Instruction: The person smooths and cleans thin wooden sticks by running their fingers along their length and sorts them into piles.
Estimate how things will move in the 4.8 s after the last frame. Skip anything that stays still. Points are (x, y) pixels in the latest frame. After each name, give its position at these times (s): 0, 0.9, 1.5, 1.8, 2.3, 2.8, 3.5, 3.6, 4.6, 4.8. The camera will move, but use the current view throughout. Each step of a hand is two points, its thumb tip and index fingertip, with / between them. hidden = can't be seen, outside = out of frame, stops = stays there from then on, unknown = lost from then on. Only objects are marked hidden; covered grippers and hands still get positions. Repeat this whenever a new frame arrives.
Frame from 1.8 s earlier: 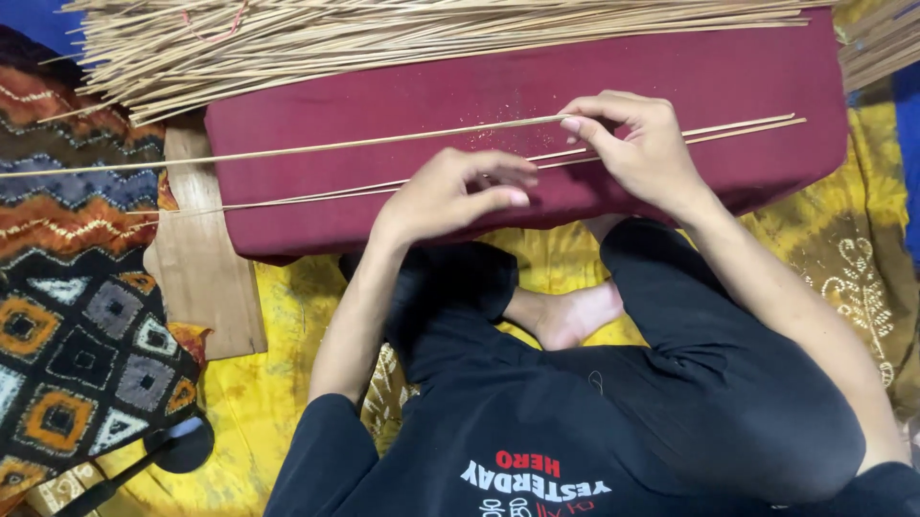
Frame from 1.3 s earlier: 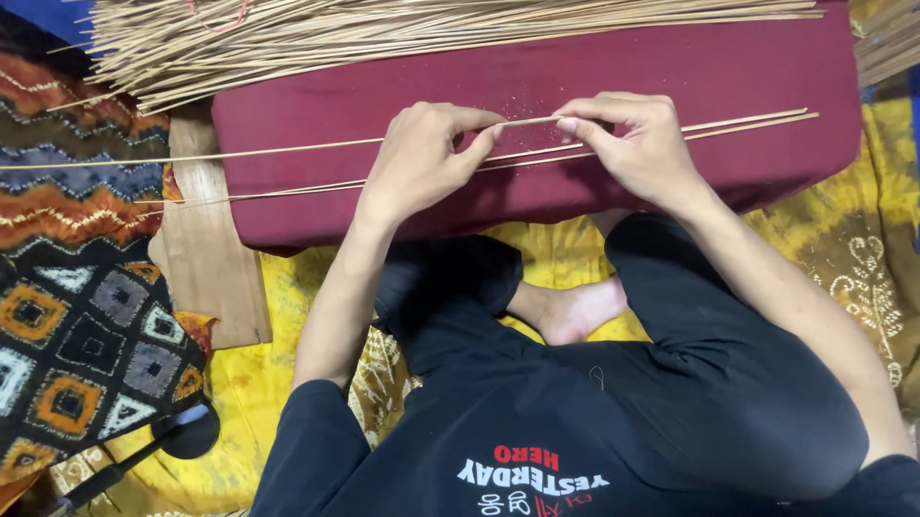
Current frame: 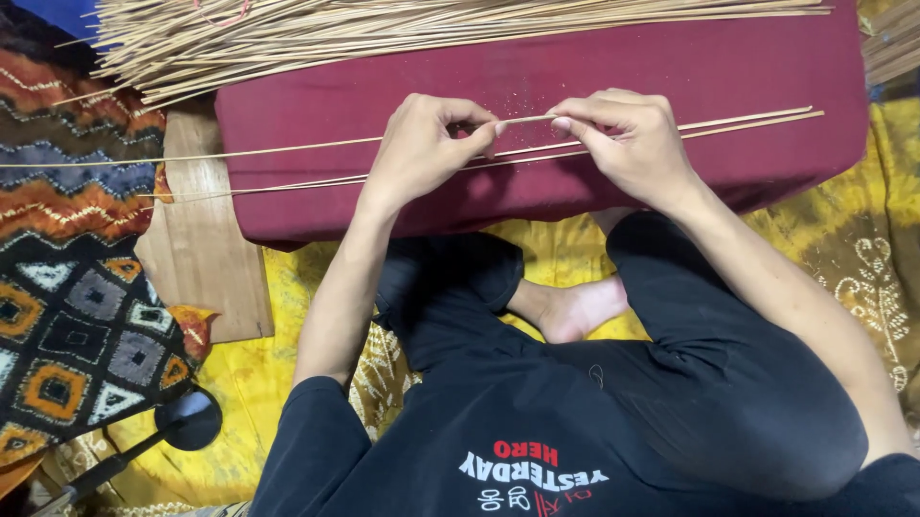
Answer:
thin wooden stick: (273, 149) (270, 153) (269, 160) (268, 145) (271, 165) (273, 168) (279, 168) (289, 155) (450, 160) hidden
small bunch of thin wooden sticks: (489, 159) (489, 159) (489, 159) (489, 159) (489, 159) (489, 159) (489, 159) (489, 159) (450, 165) (453, 163)
left hand: (492, 129)/(494, 127) (487, 118)/(475, 128) (495, 135)/(508, 133) (506, 132)/(499, 133) (499, 129)/(515, 121) (503, 141)/(528, 122) (511, 128)/(512, 116) (523, 134)/(530, 119) (486, 168)/(510, 147) (489, 165)/(495, 154)
right hand: (565, 125)/(554, 111) (596, 93)/(584, 84) (563, 122)/(554, 116) (561, 128)/(552, 119) (642, 56)/(629, 56) (560, 130)/(553, 121) (575, 122)/(578, 94) (577, 131)/(550, 121) (614, 154)/(615, 132) (623, 153)/(621, 136)

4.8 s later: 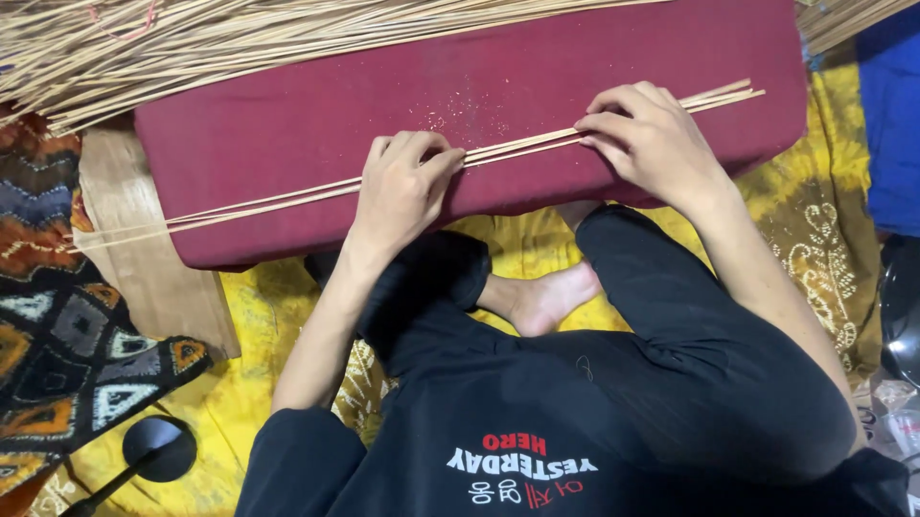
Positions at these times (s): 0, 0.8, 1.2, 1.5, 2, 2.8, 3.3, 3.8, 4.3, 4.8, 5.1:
small bunch of thin wooden sticks: (417, 168) (455, 162) (477, 159) (468, 149) (454, 178) (421, 175) (415, 182) (424, 173) stops
left hand: (455, 163)/(460, 152) (447, 166)/(455, 149) (496, 156)/(513, 126) (476, 151)/(496, 125) (523, 160)/(534, 146) (448, 164)/(461, 157) (464, 164)/(470, 141) (447, 52)/(462, 15) (465, 19)/(457, 4) (455, 8)/(452, 3) (449, 4)/outside
right hand: (588, 141)/(584, 124) (594, 127)/(590, 119) (607, 108)/(620, 81) (767, 60)/(772, 17) (558, 160)/(552, 134) (585, 135)/(566, 127) (573, 145)/(557, 129) (595, 87)/(595, 69) outside outside outside

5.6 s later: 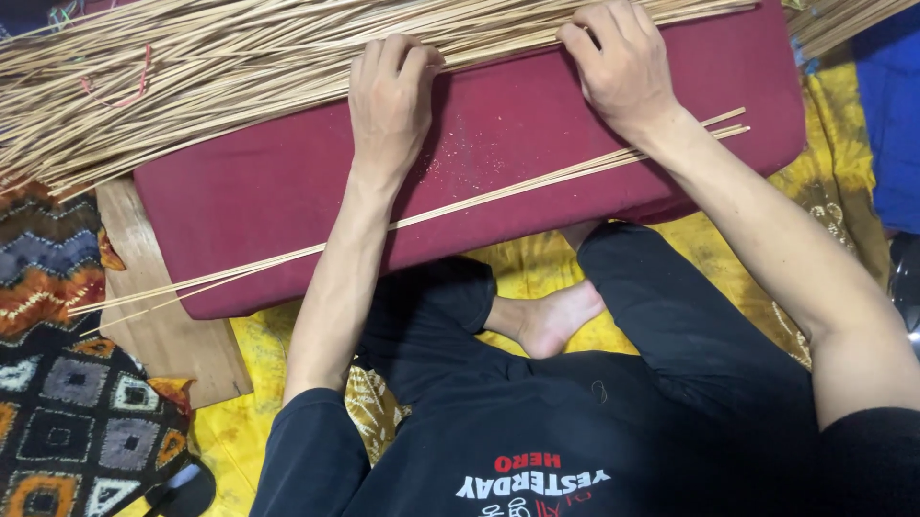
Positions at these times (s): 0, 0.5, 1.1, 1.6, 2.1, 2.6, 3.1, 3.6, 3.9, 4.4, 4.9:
thin wooden stick: hidden (411, 69) (373, 150) (353, 195) (292, 231) (281, 227) (284, 219) (288, 221) (299, 238) (335, 221) (336, 219)
left hand: (434, 59)/(435, 57) (437, 57)/(448, 54) (449, 128)/(468, 100) (469, 170)/(471, 164) (466, 195)/(471, 189) (495, 175)/(448, 189) (489, 178)/(446, 186) (489, 182)/(454, 189) (481, 195)/(484, 181) (493, 184)/(488, 183) (501, 181)/(505, 173)
right hand: (571, 37)/(567, 29) (588, 36)/(586, 27) (583, 88)/(560, 86) (620, 145)/(578, 138) (587, 165)/(578, 162) (570, 161)/(559, 154) (567, 167)/(559, 164) (569, 162)/(563, 157) (573, 156)/(555, 147) (567, 173)/(537, 151) (574, 156)/(567, 154)

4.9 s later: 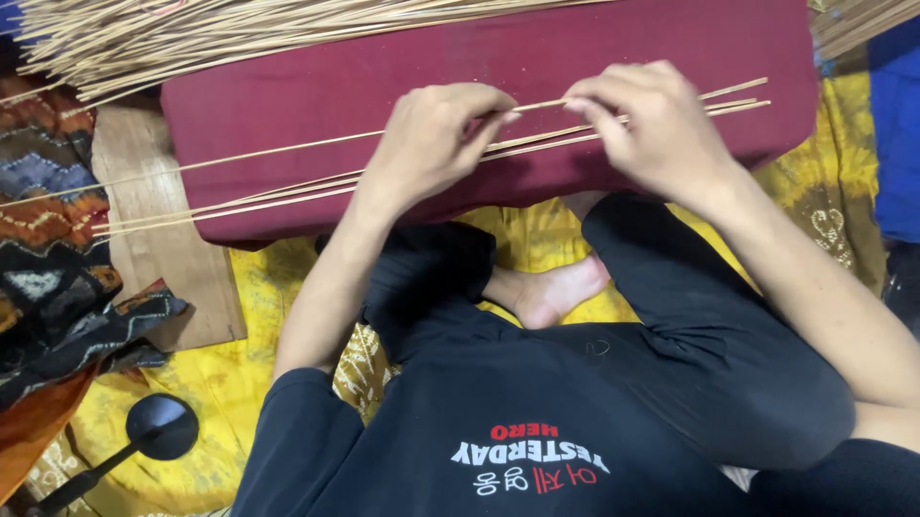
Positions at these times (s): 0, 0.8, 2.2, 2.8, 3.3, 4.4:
thin wooden stick: (331, 141) (333, 143) (367, 133) (482, 125) (502, 136) (512, 126)
left hand: (504, 118)/(508, 111) (495, 129)/(502, 116) (484, 129)/(465, 134) (476, 132)/(505, 121) (466, 140)/(513, 130) (472, 143)/(492, 118)
right hand: (578, 103)/(571, 102) (583, 119)/(554, 104) (578, 117)/(569, 110) (582, 118)/(574, 115) (568, 126)/(553, 129) (588, 132)/(545, 116)

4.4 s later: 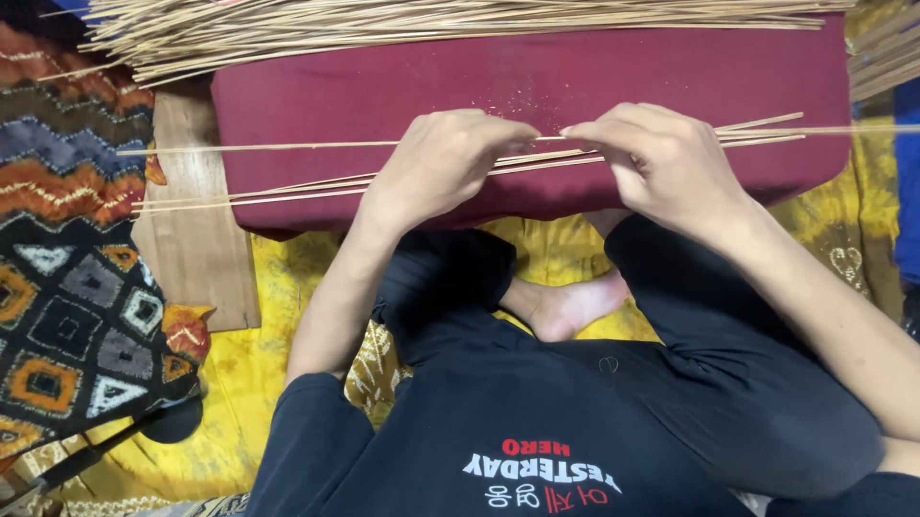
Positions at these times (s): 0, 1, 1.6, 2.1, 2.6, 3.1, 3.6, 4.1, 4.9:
thin wooden stick: (543, 138) (627, 145) (654, 129) (656, 127) (664, 119) (679, 106) (693, 120) stops
left hand: (503, 152)/(525, 129) (521, 152)/(531, 139) (437, 135)/(444, 129) (443, 131)/(437, 129) (446, 127)/(445, 122) (436, 134)/(451, 121) (442, 143)/(464, 131) (445, 142)/(462, 130) (450, 138)/(440, 145)
right hand: (619, 148)/(577, 130) (582, 154)/(556, 136) (617, 136)/(589, 127) (617, 127)/(587, 122) (622, 122)/(589, 115) (614, 119)/(589, 111) (635, 132)/(606, 121) stops

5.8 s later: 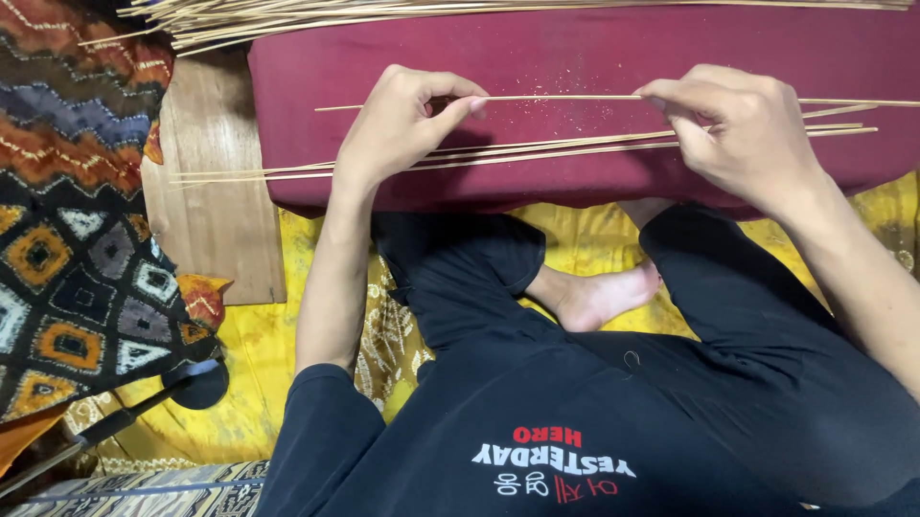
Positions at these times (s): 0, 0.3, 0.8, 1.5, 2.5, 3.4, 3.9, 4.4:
thin wooden stick: (747, 99) (755, 103) (795, 95) (788, 57) (785, 49) (771, 29) (774, 46) (767, 74)
left hand: (474, 102)/(482, 96) (481, 108)/(495, 104) (518, 107)/(527, 100) (505, 107)/(516, 88) (501, 110)/(513, 93) (500, 103)/(505, 90) (499, 107)/(517, 84) (498, 107)/(499, 102)
right hand: (681, 108)/(648, 95) (666, 106)/(645, 98) (595, 102)/(576, 94) (589, 88)/(573, 80) (607, 86)/(588, 75) (609, 79)/(588, 72) (590, 82)/(580, 79) (595, 92)/(590, 84)

